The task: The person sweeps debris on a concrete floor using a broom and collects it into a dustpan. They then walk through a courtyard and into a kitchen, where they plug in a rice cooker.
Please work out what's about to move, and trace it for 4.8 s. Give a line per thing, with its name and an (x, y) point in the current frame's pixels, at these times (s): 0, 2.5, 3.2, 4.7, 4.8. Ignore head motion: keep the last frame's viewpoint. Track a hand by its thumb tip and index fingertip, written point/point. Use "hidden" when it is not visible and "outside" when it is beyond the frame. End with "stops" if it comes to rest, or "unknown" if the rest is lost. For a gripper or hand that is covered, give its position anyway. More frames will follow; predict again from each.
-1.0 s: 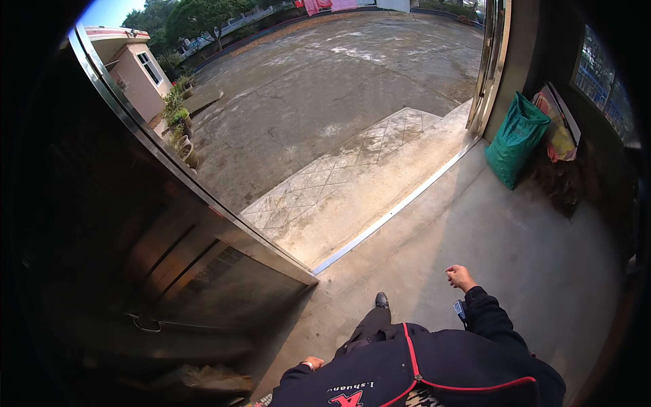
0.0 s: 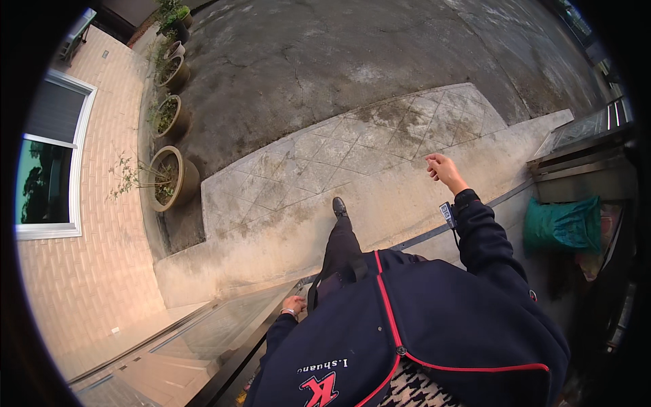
left hand: (301, 301)/(299, 297) outside outside outside outside
right hand: (431, 162)/(428, 163) outside outside outside outside

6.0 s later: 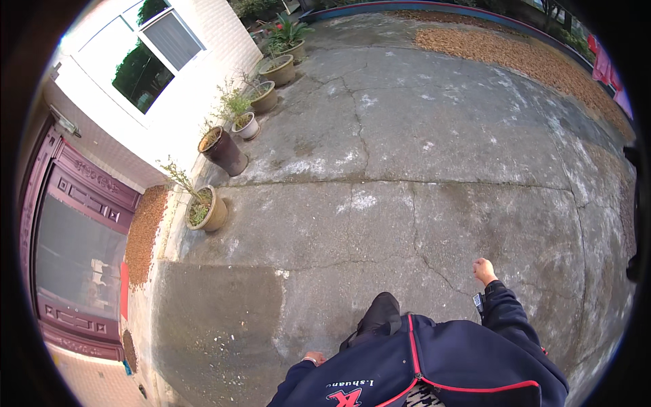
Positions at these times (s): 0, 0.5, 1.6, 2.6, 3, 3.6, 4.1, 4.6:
left hand: (324, 358)/(322, 356) (341, 207)/(340, 205) (339, 87)/(340, 89) (332, 53)/(333, 54) (327, 37)/(326, 39) (321, 40)/(322, 41) (310, 23)/(310, 24) (300, 21)/(301, 22)
right hand: (476, 270)/(476, 269) (470, 210)/(472, 211) (425, 81)/(426, 83) (383, 36)/(383, 36) (388, 37)/(389, 38) (353, 22)/(353, 23) (357, 20)/(357, 20) (314, 16)/(314, 16)

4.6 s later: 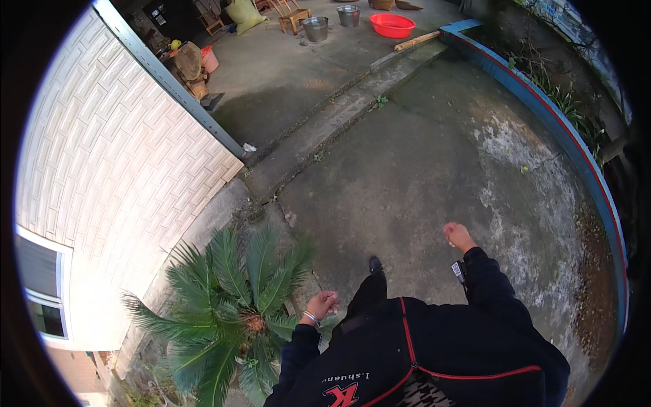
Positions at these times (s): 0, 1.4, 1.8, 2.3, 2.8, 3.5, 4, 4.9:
left hand: (334, 296)/(336, 296) (259, 93)/(261, 96) (258, 60)/(260, 63) (244, 65)/(245, 67) (233, 51)/(232, 53) (223, 41)/(224, 42) (209, 39)/(210, 40) (201, 39)/(202, 39)
right hand: (449, 233)/(447, 235) (365, 67)/(367, 68) (351, 46)/(354, 47) (295, 16)/(296, 19) (301, 18)/(301, 18) (250, 12)/(250, 13) (259, 11)/(259, 11) (223, 17)/(224, 17)

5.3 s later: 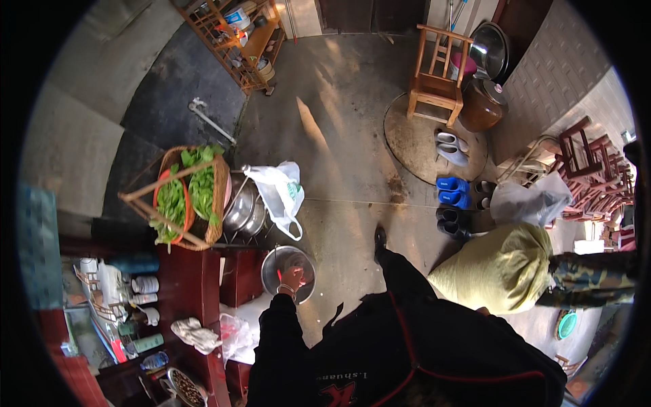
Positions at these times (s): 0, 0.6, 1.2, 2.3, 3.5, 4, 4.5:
left hand: (302, 273)/(304, 275) (297, 217)/(297, 222) (308, 53)/(308, 55) outside (439, 67)/(438, 72) (462, 189)/(459, 194) (474, 299)/(470, 297)
right hand: (473, 308)/(473, 309) (411, 102)/(412, 107) (430, 86)/(430, 85) (405, 13)/(403, 15) (311, 101)/(312, 104) (282, 143)/(281, 138) (267, 336)/(270, 331)

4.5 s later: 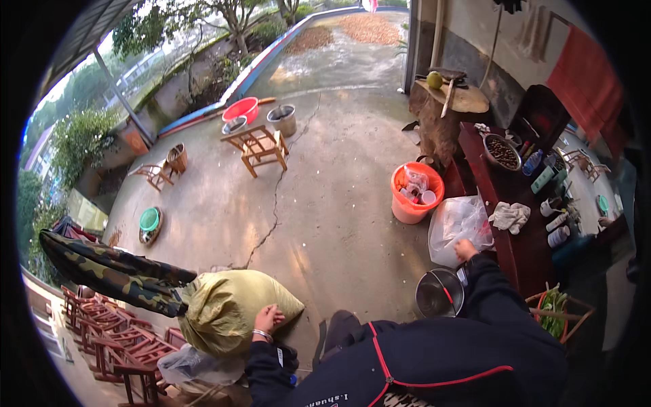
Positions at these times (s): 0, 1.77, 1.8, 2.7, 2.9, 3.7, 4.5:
left hand: (274, 306)/(277, 307) (272, 92)/(275, 94) (272, 91)/(274, 93) (281, 118)/(284, 120) (282, 121)/(285, 124) (282, 100)/(283, 101) (271, 83)/(272, 82)
right hand: (455, 245)/(454, 250) (297, 82)/(299, 85) (295, 82)/(296, 85) (287, 124)/(288, 127) (288, 123)/(289, 125) (276, 100)/(275, 102) (271, 74)/(269, 77)

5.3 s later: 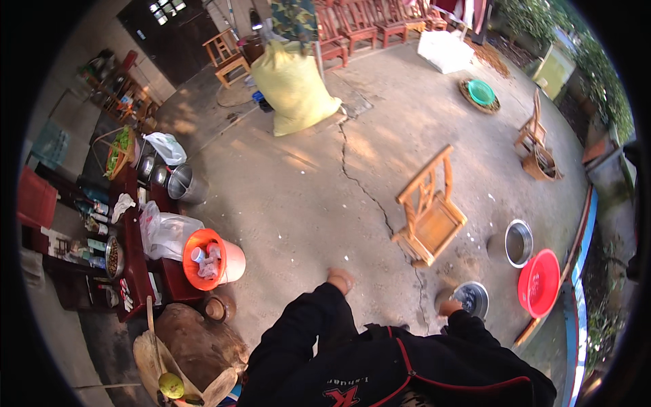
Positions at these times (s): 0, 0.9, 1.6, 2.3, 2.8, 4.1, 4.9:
brown mesh door curtain panel: (163, 49) (163, 49) (163, 49) (163, 49) (163, 49) (154, 37) hidden
brown mesh door curtain panel: (190, 28) (190, 28) (190, 28) (190, 28) (190, 28) (186, 7) hidden
left hand: (351, 284)/(352, 282) (224, 251)/(228, 260) (179, 137)/(180, 140) (171, 125)/(173, 127) (164, 89)/(164, 91) (173, 33)/(170, 33) (175, 49)/(176, 49)
right hand: (431, 310)/(436, 306) (325, 173)/(334, 173) (243, 93)/(243, 93) (197, 65)/(199, 66) (195, 57)/(198, 58) (189, 24)/(191, 21) (205, 23)/(205, 22)

